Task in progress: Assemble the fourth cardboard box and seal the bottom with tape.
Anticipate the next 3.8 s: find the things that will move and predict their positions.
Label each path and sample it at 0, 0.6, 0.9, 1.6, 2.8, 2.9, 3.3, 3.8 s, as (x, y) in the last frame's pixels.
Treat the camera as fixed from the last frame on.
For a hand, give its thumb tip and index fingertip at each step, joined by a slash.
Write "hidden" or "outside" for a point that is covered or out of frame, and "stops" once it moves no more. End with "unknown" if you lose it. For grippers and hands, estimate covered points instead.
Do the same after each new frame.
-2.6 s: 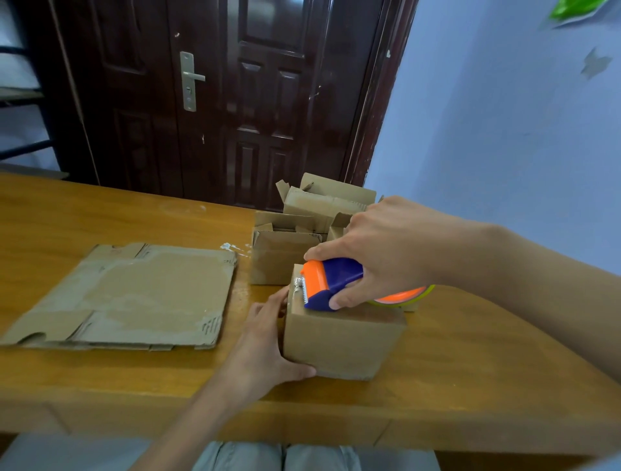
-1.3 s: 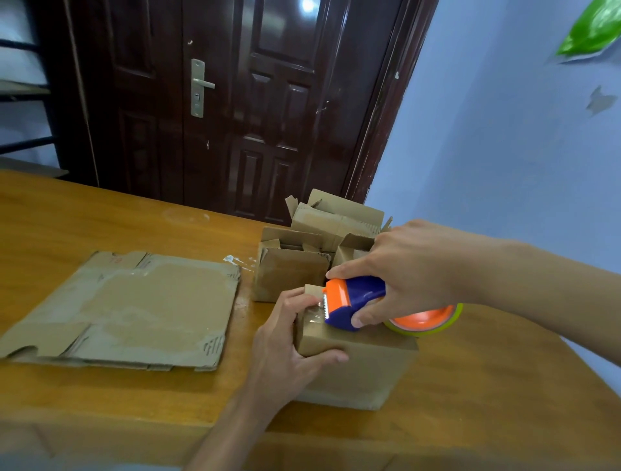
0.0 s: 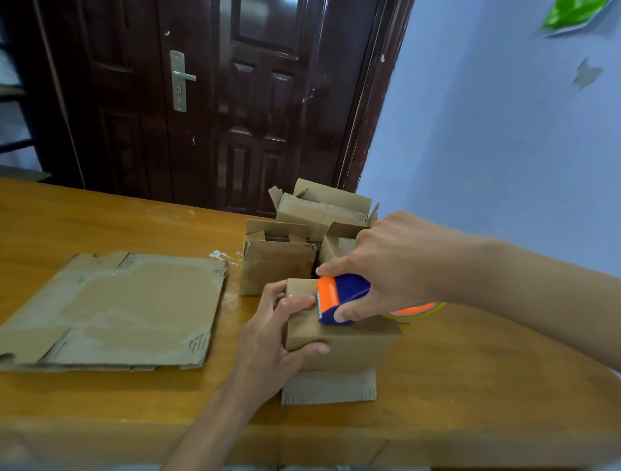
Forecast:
small brown cardboard box: (340, 340) (330, 343) (338, 346) (346, 342) (356, 355) (358, 360) (353, 358) (357, 361)
orange and blue tape dispenser: (367, 298) (407, 306) (409, 312) (406, 313) (465, 340) (456, 343) (447, 351) (458, 363)
left hand: (329, 341)/(313, 293) (323, 349)/(308, 302) (328, 353)/(314, 305) (334, 345)/(328, 309) (362, 357)/(340, 328) (376, 355)/(352, 323) (407, 369)/(400, 293) (411, 366)/(405, 291)
right hand: (325, 311)/(310, 261) (379, 327)/(348, 263) (382, 329)/(353, 268) (378, 332)/(350, 271) (442, 339)/(417, 297) (436, 345)/(412, 299) (429, 347)/(411, 299) (449, 358)/(433, 312)

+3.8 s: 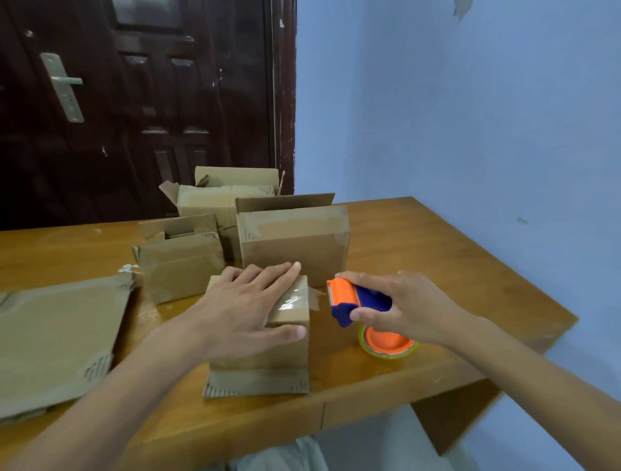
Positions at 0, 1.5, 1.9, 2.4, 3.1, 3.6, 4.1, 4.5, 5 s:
small brown cardboard box: (260, 340) (260, 339) (257, 344) (255, 340) (229, 356) (228, 356) (231, 352) (224, 357) (233, 353)
orange and blue tape dispenser: (371, 313) (372, 297) (375, 302) (383, 308) stops
left hand: (310, 330)/(305, 257) (298, 334)/(306, 300) (295, 329)/(293, 285) (291, 320)/(294, 300) (224, 305)/(199, 265) (192, 300)/(192, 266) (194, 311)/(197, 280) (162, 317)/(188, 298) (188, 363)/(181, 323)
right hand: (353, 311)/(339, 270) (349, 310)/(340, 257) (372, 315)/(357, 277) (319, 287)/(316, 272) (240, 290)/(260, 296) (275, 284)/(268, 302) (274, 288)/(274, 299) (281, 296)/(269, 301) (278, 276)/(276, 291)

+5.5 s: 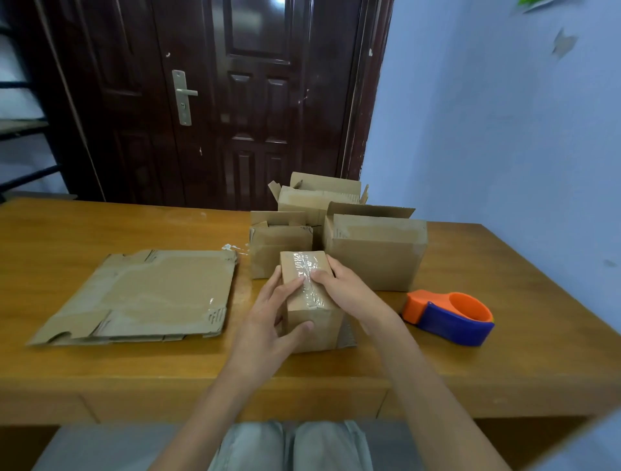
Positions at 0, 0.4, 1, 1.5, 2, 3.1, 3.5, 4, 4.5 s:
orange and blue tape dispenser: (449, 317) (449, 317) (449, 317) (445, 312) (406, 293) (342, 277) (348, 275) (353, 281) (379, 279)
left hand: (315, 323)/(302, 270) (323, 320)/(302, 272) (316, 322)/(303, 276) (322, 316)/(309, 278) (320, 319)/(307, 278) (281, 277)/(299, 281) (293, 272)/(306, 272) (300, 277)/(307, 278) (259, 269)/(261, 271)
right hand: (314, 268)/(315, 257) (315, 272)/(324, 258) (379, 271)/(372, 265) (437, 319)/(444, 289) (413, 290)/(400, 269) (333, 256)/(323, 262) (341, 254)/(331, 255) (344, 268)/(331, 252) (371, 298)/(353, 248)

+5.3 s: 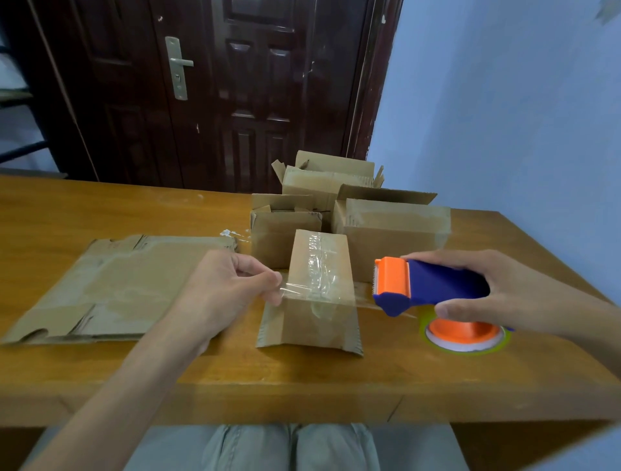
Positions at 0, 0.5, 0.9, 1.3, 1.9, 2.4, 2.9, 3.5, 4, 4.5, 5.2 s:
small brown cardboard box: (316, 293) (316, 293) (316, 293) (316, 293) (316, 293) (324, 290) (324, 293) (328, 293) stops
orange and blue tape dispenser: (439, 297) (432, 297) (424, 308) (413, 315) (405, 317) (402, 316) (410, 321) (411, 323) (413, 321) (432, 329) (418, 322)
left hand: (278, 274)/(281, 291) (277, 277)/(272, 298) (281, 296)/(278, 308) (284, 298)/(285, 313) (281, 296)/(277, 286) (293, 326)/(287, 280) (287, 268)/(287, 249) (312, 259)/(303, 248) (367, 291)/(308, 236) (360, 289)/(311, 238) (360, 288)/(310, 239)
right hand: (435, 314)/(404, 260) (434, 313)/(399, 260) (422, 324)/(393, 274) (411, 334)/(386, 283) (400, 334)/(380, 284) (398, 332)/(380, 283) (398, 332)/(380, 281) (396, 329)/(382, 282) (399, 329)/(384, 282) (420, 348)/(402, 292) (396, 329)/(378, 280)

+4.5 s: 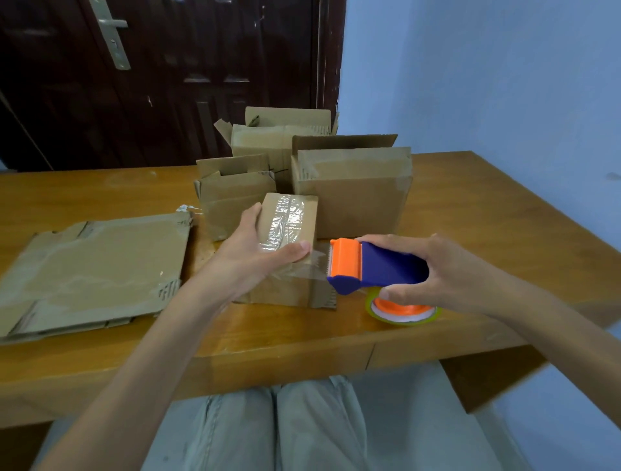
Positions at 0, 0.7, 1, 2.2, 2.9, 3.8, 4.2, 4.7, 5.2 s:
small brown cardboard box: (285, 253) (284, 252) (287, 253) (277, 248) (272, 256) (279, 263) stops
orange and blue tape dispenser: (382, 275) (366, 269) (342, 280) (408, 254) stops
left hand: (313, 244)/(261, 198) (313, 244)/(260, 201) (315, 243)/(265, 200) (223, 224)/(227, 208) (248, 274)/(251, 266) (236, 275)/(254, 253) (246, 280)/(257, 257) (254, 279)/(259, 259) (261, 278)/(259, 260)
right hand: (379, 296)/(358, 241) (350, 280)/(331, 233) (337, 295)/(327, 254) (299, 265)/(315, 231) (311, 287)/(313, 247) (321, 279)/(316, 251) (326, 276)/(306, 234) (319, 279)/(308, 234) (310, 277)/(305, 235)

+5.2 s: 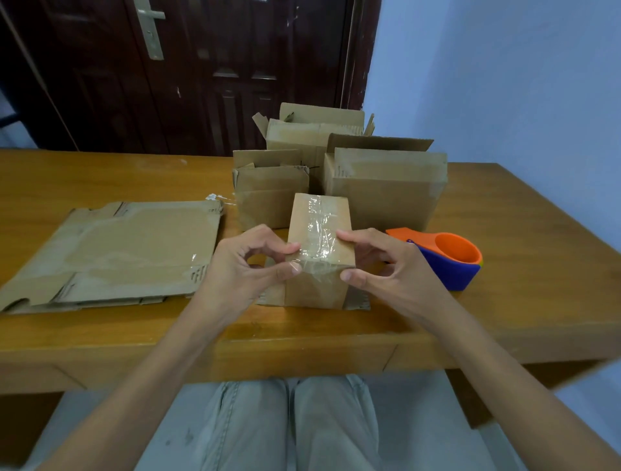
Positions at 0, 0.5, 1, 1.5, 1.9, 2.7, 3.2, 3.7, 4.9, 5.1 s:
small brown cardboard box: (319, 253) (320, 249) (321, 249) (321, 246) (320, 246) (320, 246) (319, 247) (320, 248) (302, 259) (312, 255)
left hand: (298, 268)/(295, 250) (304, 278)/(300, 252) (312, 253)/(304, 250) (321, 264)/(299, 253) (310, 258)/(297, 256) (317, 261)/(297, 254) (307, 252)/(299, 263) (311, 230)/(293, 210) (263, 239)/(288, 212) (279, 225)/(297, 212)
right hand: (345, 271)/(341, 230) (344, 274)/(339, 228) (333, 251)/(337, 228) (334, 256)/(335, 228) (341, 261)/(335, 229) (341, 255)/(334, 230) (346, 250)/(335, 228) (341, 218)/(349, 187) (338, 253)/(321, 238) (338, 261)/(326, 249)

